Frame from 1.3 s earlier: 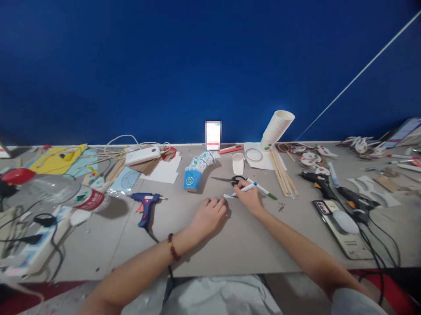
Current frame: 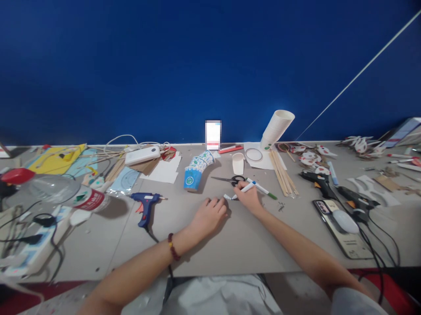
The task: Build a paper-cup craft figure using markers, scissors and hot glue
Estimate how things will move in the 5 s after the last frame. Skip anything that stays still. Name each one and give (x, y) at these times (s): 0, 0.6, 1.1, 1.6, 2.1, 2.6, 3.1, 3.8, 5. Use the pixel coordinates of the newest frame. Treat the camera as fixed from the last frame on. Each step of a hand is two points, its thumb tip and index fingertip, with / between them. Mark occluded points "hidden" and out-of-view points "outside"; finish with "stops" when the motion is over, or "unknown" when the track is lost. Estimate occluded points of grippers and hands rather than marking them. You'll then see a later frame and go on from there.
white marker with blue end: (245, 189) (246, 189) (245, 189) (245, 189) (245, 189) (248, 189) (242, 195) (234, 201) (238, 228)
blue marker cap: hidden hidden hidden hidden hidden (221, 209) (216, 204) (214, 204) (215, 229)
left hand: (225, 215)/(223, 209) (224, 215)/(223, 210) (225, 215)/(223, 210) (225, 215)/(223, 210) (225, 215)/(224, 210) (224, 211)/(223, 208) (224, 207)/(220, 205) (222, 207)/(220, 203) (225, 239)/(225, 229)
right hand: (236, 189)/(242, 193) (236, 188)/(241, 193) (235, 189)/(241, 194) (235, 188)/(241, 194) (235, 189)/(241, 195) (236, 182)/(241, 192) (234, 187)/(233, 196) (228, 193)/(226, 205) (226, 221)/(230, 241)

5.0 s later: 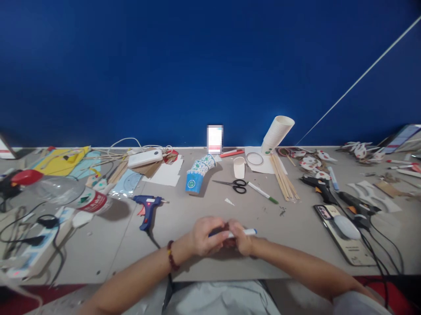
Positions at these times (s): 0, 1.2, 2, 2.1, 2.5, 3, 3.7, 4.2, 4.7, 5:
white marker with blue end: (239, 233) (260, 176) (260, 182) stops
blue marker cap: (216, 234) hidden (269, 192) stops
blue and white paper-cup fish: (199, 172) (199, 172) (199, 168) (199, 168) (199, 168) (203, 170) (215, 186) (204, 202) stops
small triangular paper fin: (229, 201) (229, 201) (227, 201) (228, 201) (227, 200) (227, 204) (242, 180) (209, 182) stops
left hand: (226, 243)/(227, 233) (198, 185)/(185, 175) (194, 183)/(185, 174) (193, 183)/(185, 173) (194, 182)/(186, 174) (197, 184)/(189, 175) (189, 178)/(191, 175) (182, 176)/(193, 176) (183, 177)/(193, 174) (184, 177)/(193, 173)
right hand: (227, 225)/(231, 246) (257, 175)/(257, 172) (229, 201)/(227, 200) (227, 203)/(225, 201) (228, 201)/(226, 202) (230, 203)/(229, 204) (238, 175)/(239, 172) (211, 183)/(212, 181) stops

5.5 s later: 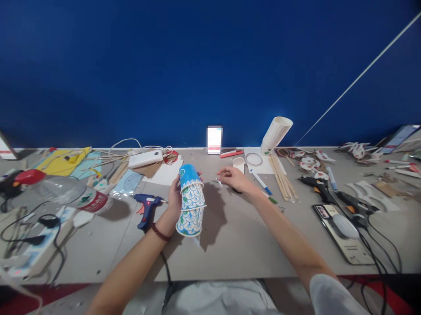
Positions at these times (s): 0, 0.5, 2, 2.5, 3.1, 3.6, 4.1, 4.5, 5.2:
blue and white paper-cup fish: (192, 200) (188, 202) hidden (86, 255) (181, 184) (196, 195) (196, 196) (192, 190) (191, 190)
small triangular paper fin: (219, 183) (213, 191) (211, 192) (211, 192) hidden hidden hidden hidden hidden
blue hot glue gun: (148, 206) (148, 206) (148, 202) (150, 203) (251, 183) (249, 179) (253, 174) (237, 191) (229, 194)
right hand: (216, 179)/(217, 177) (212, 189)/(212, 187) (130, 218)/(149, 218) (151, 217)/(158, 229) (227, 198)/(232, 196) (234, 193)/(231, 182) (238, 183)/(231, 186) (222, 202)/(223, 205) (218, 205)/(220, 206)

